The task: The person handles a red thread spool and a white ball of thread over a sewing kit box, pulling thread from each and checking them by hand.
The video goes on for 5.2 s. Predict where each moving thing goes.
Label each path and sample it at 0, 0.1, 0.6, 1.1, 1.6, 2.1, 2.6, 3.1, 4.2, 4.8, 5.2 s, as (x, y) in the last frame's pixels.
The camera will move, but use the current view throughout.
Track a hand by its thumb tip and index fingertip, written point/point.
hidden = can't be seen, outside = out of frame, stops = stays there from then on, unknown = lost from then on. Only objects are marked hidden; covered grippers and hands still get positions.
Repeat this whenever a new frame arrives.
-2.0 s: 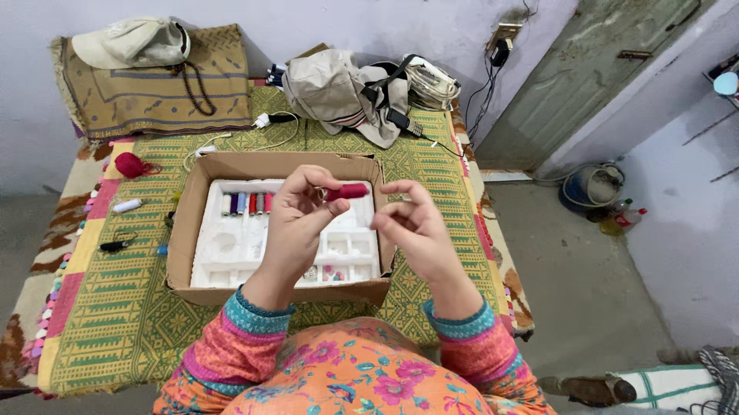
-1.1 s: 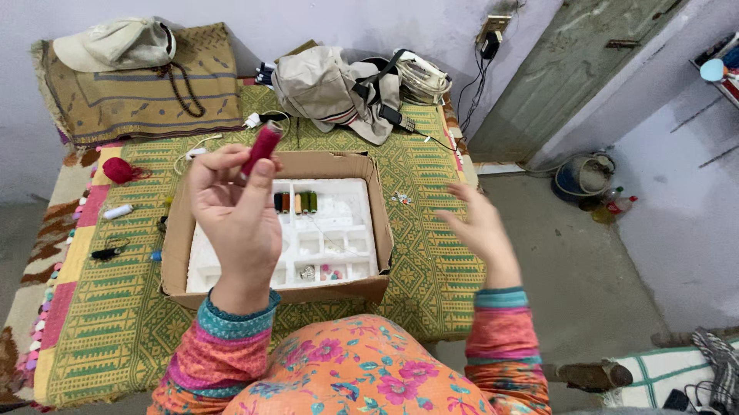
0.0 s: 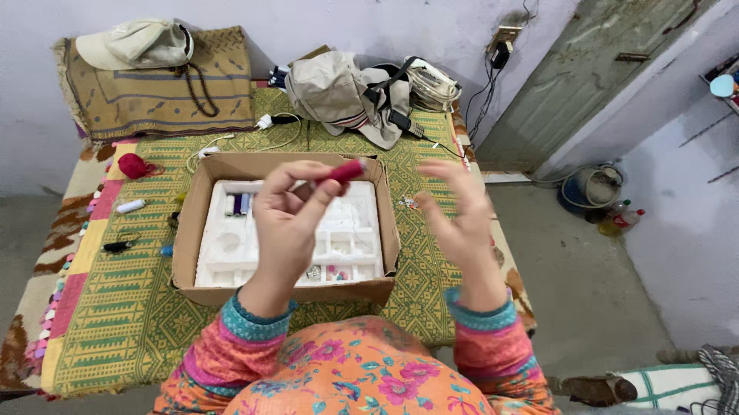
dark red thread spool: (342, 173) (363, 184) (364, 196) (396, 217) (374, 171) (407, 221) (398, 200) (377, 200) (175, 181) (161, 214) (187, 201)
left hand: (333, 187)/(325, 176) (353, 197)/(344, 185) (348, 200)/(321, 174) (392, 225)/(366, 181) (369, 183)/(321, 155) (393, 226)/(365, 176) (397, 211)/(357, 173) (371, 212)/(305, 180) (179, 195)/(93, 159) (136, 216)/(109, 155) (194, 210)/(133, 150)
right hand: (419, 196)/(427, 171) (376, 230)/(383, 179) (382, 215)/(372, 215) (415, 186)/(426, 178) (402, 217)/(409, 210) (408, 203)/(405, 197) (433, 198)/(442, 194) (393, 247)/(400, 238) (201, 226)/(201, 220) (213, 206)/(212, 201) (225, 171)/(229, 160)

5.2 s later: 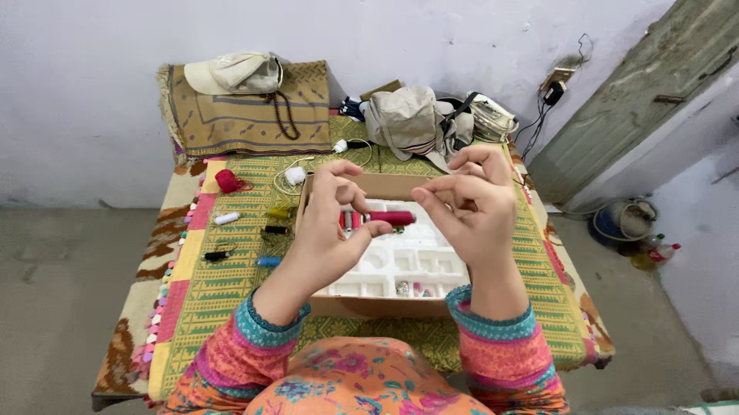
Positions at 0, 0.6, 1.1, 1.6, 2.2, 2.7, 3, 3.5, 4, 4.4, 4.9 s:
dark red thread spool: (390, 218) (361, 177) (404, 233) (372, 188) (392, 219) (394, 212) (372, 188) (407, 238) (396, 206) (394, 212) (415, 240)
left hand: (387, 227)/(356, 173) (355, 185)/(304, 151) (398, 243)/(372, 187) (366, 198)/(319, 164) (384, 227)/(344, 171) (387, 224)/(348, 178) (365, 202)/(309, 172) (401, 247)/(365, 189) (389, 220)/(355, 193) (387, 221)/(335, 176) (405, 251)/(385, 209)
right hand: (419, 193)/(429, 185) (382, 232)/(387, 228) (413, 191)/(417, 187) (401, 224)/(410, 219) (394, 211)/(392, 208) (418, 206)/(427, 197) (386, 234)/(392, 227) (419, 195)/(419, 187) (423, 227)/(434, 224) (394, 234)/(394, 231) (435, 184)/(436, 179)

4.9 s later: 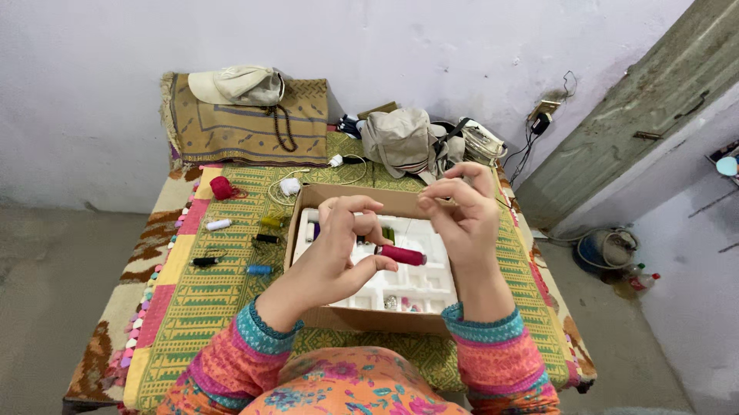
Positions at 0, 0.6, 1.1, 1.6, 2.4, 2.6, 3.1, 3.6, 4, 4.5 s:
dark red thread spool: (401, 255) (372, 208) (396, 254) (388, 235) (392, 252) (399, 255) (381, 218) (372, 221) (390, 250) (376, 222)
left hand: (392, 265)/(373, 223) (365, 214)/(321, 181) (388, 263)/(360, 200) (383, 245)/(359, 207) (385, 261)/(352, 201) (389, 266)/(363, 208) (375, 230)/(337, 188) (365, 232)/(315, 185) (383, 260)/(349, 204) (371, 231)/(326, 189)
right hand: (424, 202)/(425, 198) (388, 253)/(393, 248) (403, 225)/(401, 221) (419, 227)/(421, 223) (398, 226)/(397, 221) (420, 207)/(424, 201) (413, 243)/(416, 239) (372, 241)/(374, 235) (406, 206)/(405, 200) (398, 251)/(402, 250)

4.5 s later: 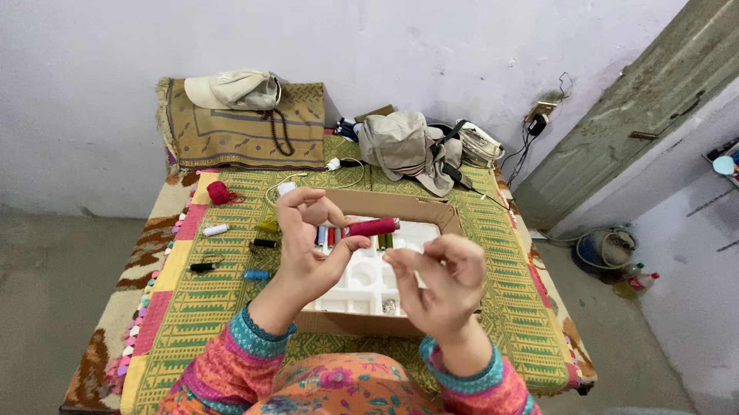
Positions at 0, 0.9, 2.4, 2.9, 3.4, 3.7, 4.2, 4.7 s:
dark red thread spool: (372, 227) (385, 245) (381, 235) (371, 236) (389, 257) (380, 234) (370, 227) (392, 254)
left hand: (367, 237)/(321, 195) (375, 256)/(347, 203) (370, 243)/(343, 212) (366, 245)/(319, 185) (382, 268)/(356, 215) (374, 247)/(351, 219) (366, 238)/(314, 186) (381, 262)/(355, 204)
right hand: (394, 256)/(398, 254) (419, 214)/(422, 211) (393, 253)/(396, 248) (376, 254)/(378, 241) (418, 211)/(420, 206) (408, 240)/(412, 238) (381, 251)/(381, 248) (418, 217)/(422, 212)

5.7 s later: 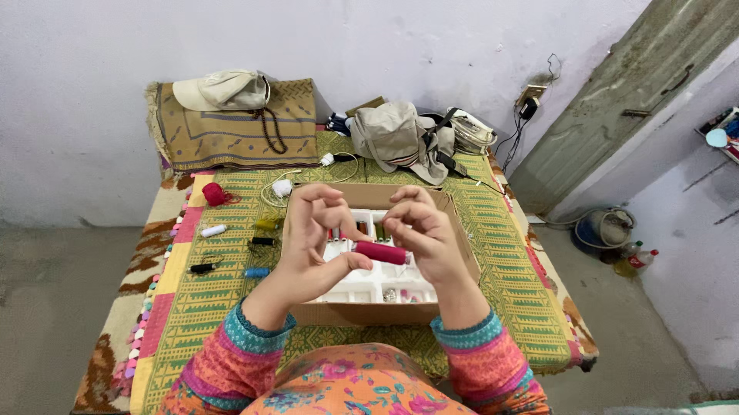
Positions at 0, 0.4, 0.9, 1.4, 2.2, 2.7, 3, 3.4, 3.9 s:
dark red thread spool: (380, 252) (380, 234) (350, 200) (319, 183) (222, 162) (340, 194) (335, 197) (362, 244) (348, 217)
left hand: (373, 262)/(339, 197) (373, 246)/(349, 213) (344, 210)/(294, 177) (312, 195)/(259, 173) (215, 170)/(160, 171) (334, 204)/(289, 174) (331, 207)/(280, 176) (356, 248)/(321, 189) (348, 230)/(314, 212)
right hand: (390, 226)/(388, 223) (403, 215)/(407, 209) (358, 248)/(363, 239) (364, 297)/(352, 260) (515, 306)/(533, 264) (368, 237)/(378, 193) (357, 233)/(356, 226) (368, 213)/(368, 207) (372, 233)/(375, 226)

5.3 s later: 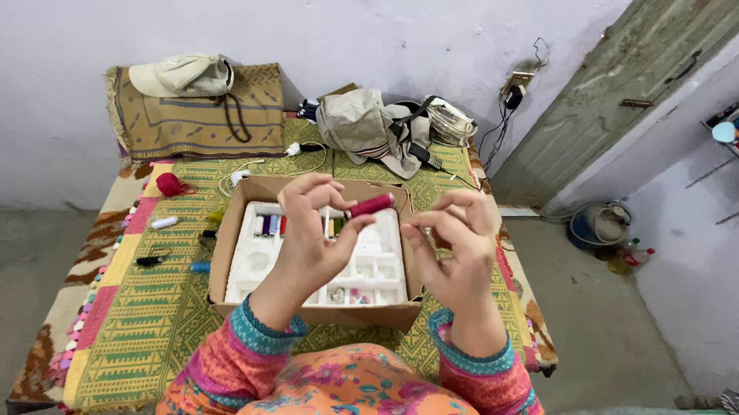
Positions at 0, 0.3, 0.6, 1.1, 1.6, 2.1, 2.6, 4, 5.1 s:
dark red thread spool: (369, 205) (369, 179) (400, 228) (392, 220) (381, 192) (407, 241) (390, 199) (375, 202) (378, 228)
left hand: (369, 218)/(337, 199) (367, 190)/(309, 152) (386, 230)/(364, 172) (394, 230)/(365, 178) (373, 201)/(330, 155) (402, 251)/(377, 200) (385, 214)/(352, 191) (377, 215)/(311, 183) (371, 240)/(349, 207)
right hand: (409, 222)/(415, 221) (391, 229)/(393, 225) (413, 216)/(411, 214) (419, 213)/(421, 209) (391, 219)/(389, 212) (436, 200)/(439, 197) (403, 237)/(407, 230) (403, 247)/(408, 240) (412, 238)/(416, 233)

